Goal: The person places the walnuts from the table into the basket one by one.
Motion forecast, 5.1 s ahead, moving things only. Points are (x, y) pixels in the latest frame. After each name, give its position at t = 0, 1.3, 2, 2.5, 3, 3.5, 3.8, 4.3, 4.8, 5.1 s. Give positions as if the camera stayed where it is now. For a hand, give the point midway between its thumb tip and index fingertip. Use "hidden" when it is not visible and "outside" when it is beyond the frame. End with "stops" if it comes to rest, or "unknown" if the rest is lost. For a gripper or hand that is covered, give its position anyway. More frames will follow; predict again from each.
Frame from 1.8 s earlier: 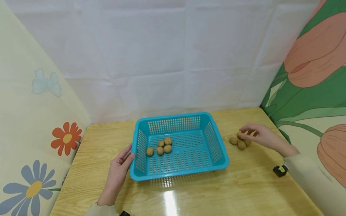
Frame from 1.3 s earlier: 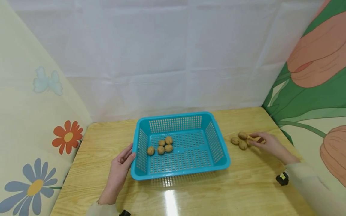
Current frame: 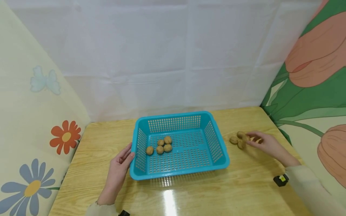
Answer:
brown walnut: (246, 139) (203, 126) (183, 127) (174, 136) (173, 141) stops
right hand: (240, 138) (197, 127) (175, 128) (166, 137) (166, 142) (170, 136) (178, 133) (206, 128) (233, 134) (236, 141)

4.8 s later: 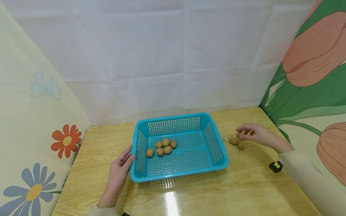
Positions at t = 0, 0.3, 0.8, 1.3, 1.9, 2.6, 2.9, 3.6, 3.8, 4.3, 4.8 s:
brown walnut: (241, 145) (241, 145) (241, 145) (241, 145) (236, 139) (211, 128) (197, 126) (177, 131) (176, 136) (173, 139) (172, 140)
right hand: (232, 135) (236, 142) (236, 145) (236, 144) (230, 138) (205, 128) (192, 127) (170, 132) (169, 136) (167, 139) (169, 133)

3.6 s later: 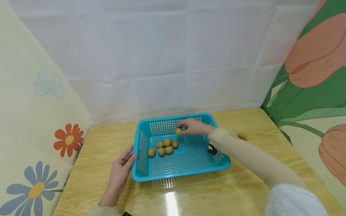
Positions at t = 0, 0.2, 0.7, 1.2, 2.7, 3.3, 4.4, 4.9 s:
brown walnut: (178, 131) (178, 136) (175, 139) stops
brown walnut: (243, 136) (243, 136) (243, 136) (243, 136) (243, 136) (242, 136) (241, 136) (234, 132)
right hand: (172, 132) (170, 136) (168, 139) (170, 133) (232, 132) (235, 135) (234, 136) (229, 132)

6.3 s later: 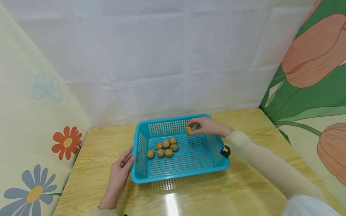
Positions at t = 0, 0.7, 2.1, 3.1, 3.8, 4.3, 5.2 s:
brown walnut: (189, 130) (180, 141) stops
brown walnut: (233, 142) (233, 142) (233, 142) (234, 142) (234, 138) (230, 132) (195, 125)
right hand: (182, 131) (173, 142) (210, 129) (226, 141) (228, 138) (223, 132) (188, 125)

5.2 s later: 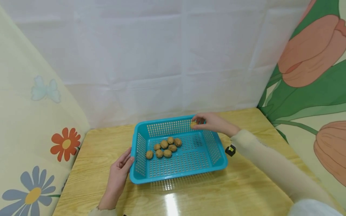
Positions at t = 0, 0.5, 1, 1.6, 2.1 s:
brown walnut: (194, 125) (182, 130) (184, 137) stops
right hand: (186, 125) (175, 131) (175, 137) (175, 136) (191, 124)

